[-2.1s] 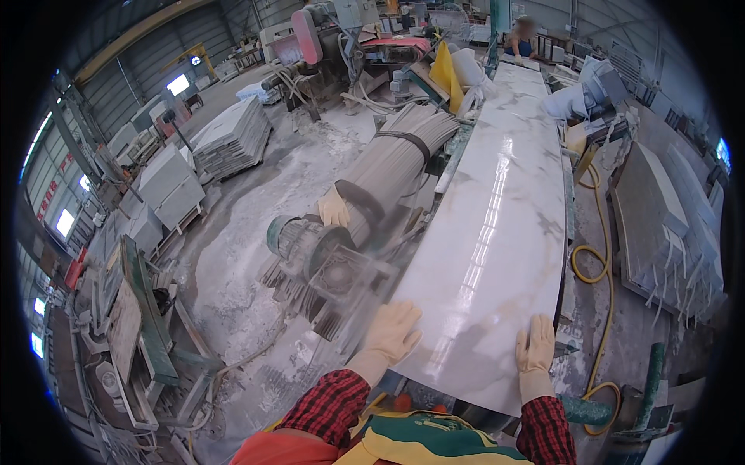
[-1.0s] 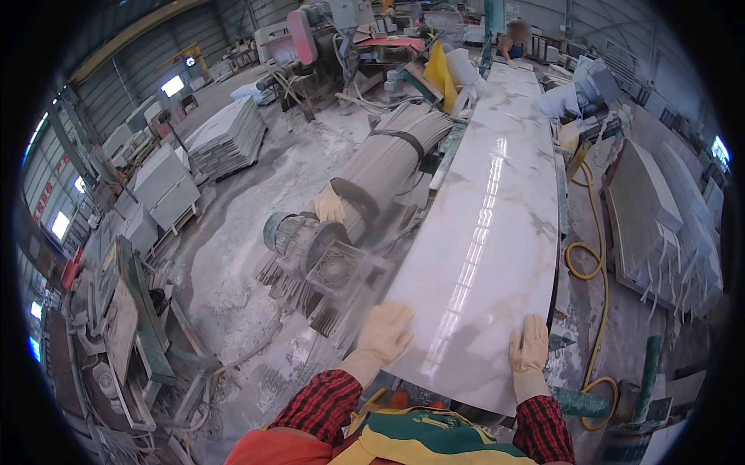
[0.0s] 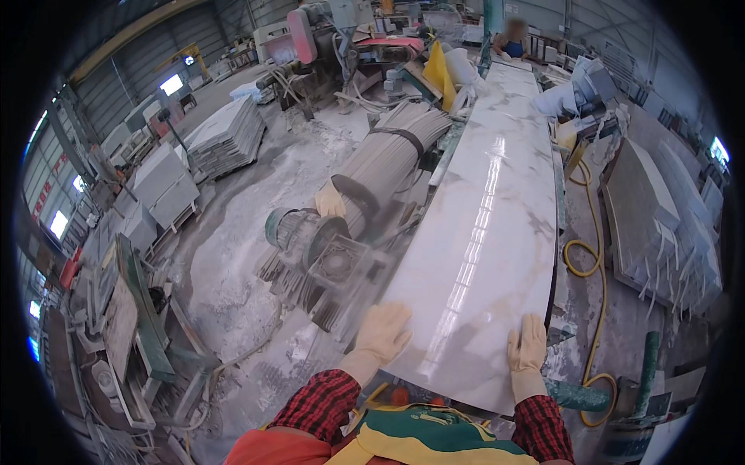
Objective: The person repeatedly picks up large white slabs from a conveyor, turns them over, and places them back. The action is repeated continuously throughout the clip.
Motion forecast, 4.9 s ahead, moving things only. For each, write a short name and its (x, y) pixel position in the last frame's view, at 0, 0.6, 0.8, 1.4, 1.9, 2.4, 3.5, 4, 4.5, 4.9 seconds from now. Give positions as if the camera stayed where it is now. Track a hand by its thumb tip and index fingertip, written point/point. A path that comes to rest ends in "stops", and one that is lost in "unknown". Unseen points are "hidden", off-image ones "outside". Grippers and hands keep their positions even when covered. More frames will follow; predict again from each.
white marble slab with brown patch: (463, 316) (465, 320) (461, 317) (462, 328) (456, 322) (457, 326) (450, 346) (455, 338) stops
left hand: (410, 336)/(409, 312) (403, 334)/(405, 320) (399, 338)/(402, 318) (400, 331)/(406, 310) (404, 321)/(409, 299) (410, 321)/(413, 298) (396, 326)/(409, 307) (390, 356)/(400, 335) (353, 390)/(369, 379) (446, 266)/(453, 244)
right hand: (514, 333)/(528, 316) (512, 340)/(526, 323) (505, 356)/(520, 337) (490, 382)/(506, 358) (514, 291)/(530, 271) (504, 347)/(526, 330) (468, 445)/(492, 436) (466, 423)/(458, 427) (453, 428)/(449, 438) (445, 424)/(444, 434)

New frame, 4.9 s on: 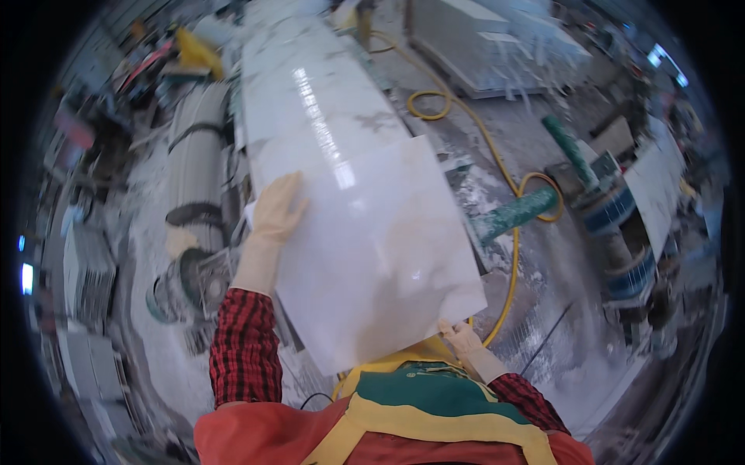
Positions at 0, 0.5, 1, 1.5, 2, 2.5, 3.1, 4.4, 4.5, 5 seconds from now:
white marble slab with brown patch: (370, 250) (394, 258) (496, 249) (595, 257) (591, 269) (609, 254) (611, 250) (627, 241) stops
left hand: (310, 202)/(301, 178) (303, 180)/(292, 183) (328, 169)/(301, 179) (503, 211)/(494, 223) (566, 215)/(551, 221) (590, 206)/(574, 208) (599, 204)/(583, 204) (604, 198)/(588, 200) (602, 198)/(587, 200) (601, 200)/(583, 197)
right hand: (440, 323)/(447, 330) (434, 317)/(421, 318) (486, 315)/(476, 310) (632, 291)/(629, 285) (622, 302)/(616, 306) (629, 304)/(622, 305) (592, 341)/(599, 325) (622, 316)/(630, 299) (619, 314)/(622, 305) (622, 305)/(608, 320)

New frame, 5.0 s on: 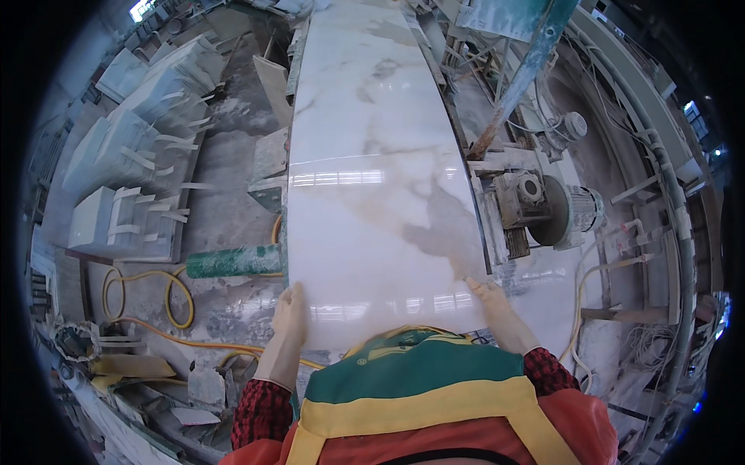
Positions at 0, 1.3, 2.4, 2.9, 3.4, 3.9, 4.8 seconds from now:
white marble slab with brown patch: (384, 242) (424, 272) (448, 224) (408, 194) outside stops
left hand: (298, 284)/(290, 289) (284, 278)/(302, 278) (347, 269)/(361, 279) (310, 279)/(329, 284) (347, 305)/(362, 301) (309, 384)/(314, 377) (488, 454)/(489, 450)
right hand: (469, 282)/(477, 282) (439, 312)/(431, 301) (446, 442)/(445, 444) (481, 381)/(476, 379) (486, 356)/(485, 357) (441, 323)/(441, 319) (406, 335)/(406, 331)

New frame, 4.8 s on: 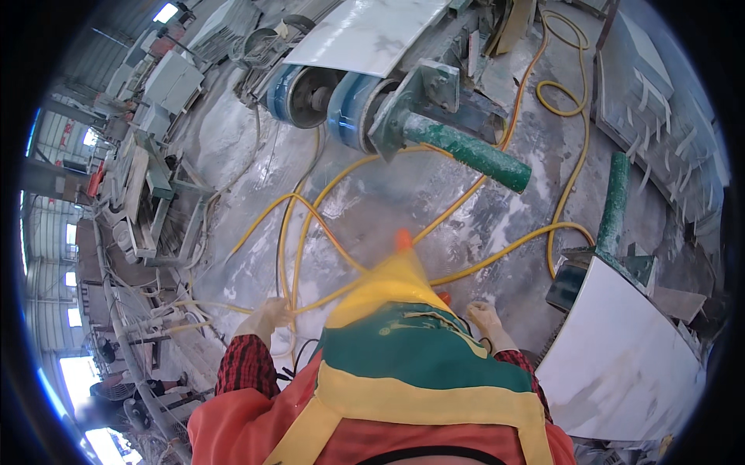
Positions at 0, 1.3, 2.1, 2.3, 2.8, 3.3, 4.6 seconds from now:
white marble slab with grey veins: (361, 35) (361, 35) (364, 35) (363, 37) (356, 36) (360, 39) (347, 43)
left hand: (284, 300)/(284, 301) (279, 134)/(282, 132) (321, 67)/(325, 54) (325, 63)/(329, 52) (319, 57)/(321, 46) (315, 58)/(316, 45) (308, 56)/(312, 48)
right hand: (464, 306)/(464, 305) (373, 91)/(379, 69) (370, 88)/(387, 72) (371, 90)/(387, 74) (372, 87)/(389, 72) (380, 69)/(400, 57) (367, 106)/(385, 96)

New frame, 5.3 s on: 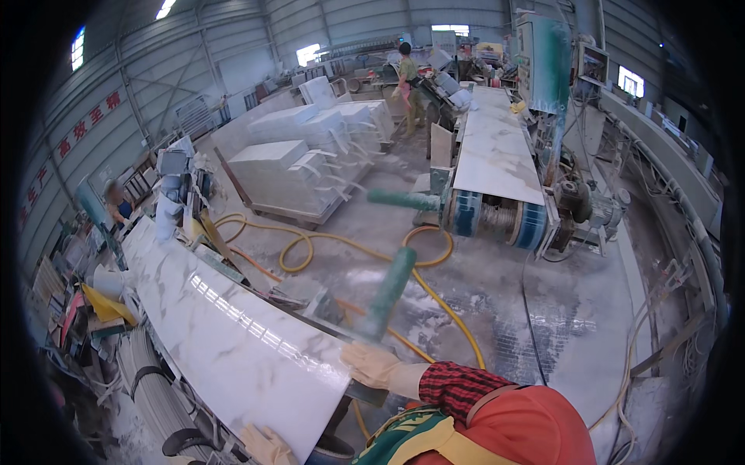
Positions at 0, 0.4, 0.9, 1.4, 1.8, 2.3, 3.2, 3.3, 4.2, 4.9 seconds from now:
white marble slab with grey veins: (274, 378) (277, 373) (276, 373) (281, 378) (289, 378) (291, 388) (289, 391) (289, 391) (288, 394) (293, 396)
right hand: (354, 371)/(348, 361) (357, 372)/(350, 359) (359, 376)/(348, 358) (360, 378)/(355, 362) (348, 370)/(344, 353) (339, 358)/(329, 335) (341, 359)/(330, 336) (342, 359)/(331, 336) (345, 362)/(335, 340) (357, 370)/(344, 355)

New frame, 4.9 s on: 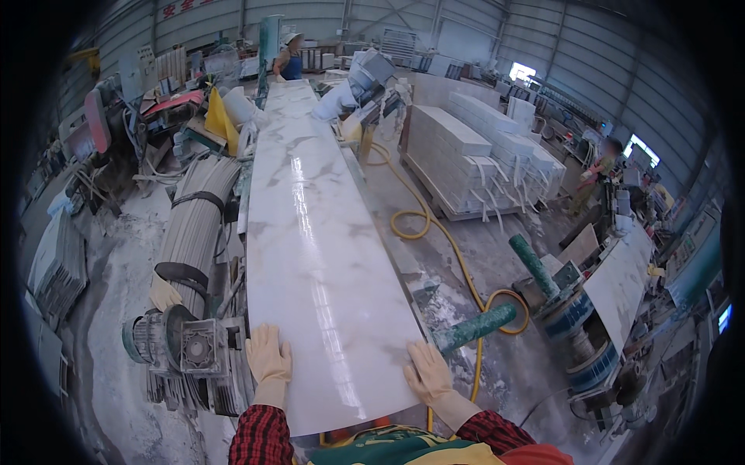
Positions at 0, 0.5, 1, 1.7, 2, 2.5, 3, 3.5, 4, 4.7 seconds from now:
white marble slab with grey veins: (335, 339) (338, 344) (339, 358) (340, 363) (355, 355) (350, 352) (468, 348) (563, 360) (561, 365) (572, 347)
left hand: (286, 345)/(274, 330) (286, 349)/(275, 331) (286, 353)/(276, 336) (293, 286)/(288, 269) (300, 283)/(287, 276) (286, 311)/(261, 307) (378, 339)/(357, 346) (506, 325)/(490, 332) (533, 320)/(517, 322) (547, 311)/(537, 318)
right hand: (410, 367)/(413, 348) (424, 394)/(428, 373) (438, 415)/(441, 407) (386, 418)/(394, 422) (386, 417)/(391, 420) (386, 418)/(378, 407) (510, 393)/(511, 378) (604, 376)/(601, 376) (592, 384)/(588, 391) (577, 406)/(577, 409)

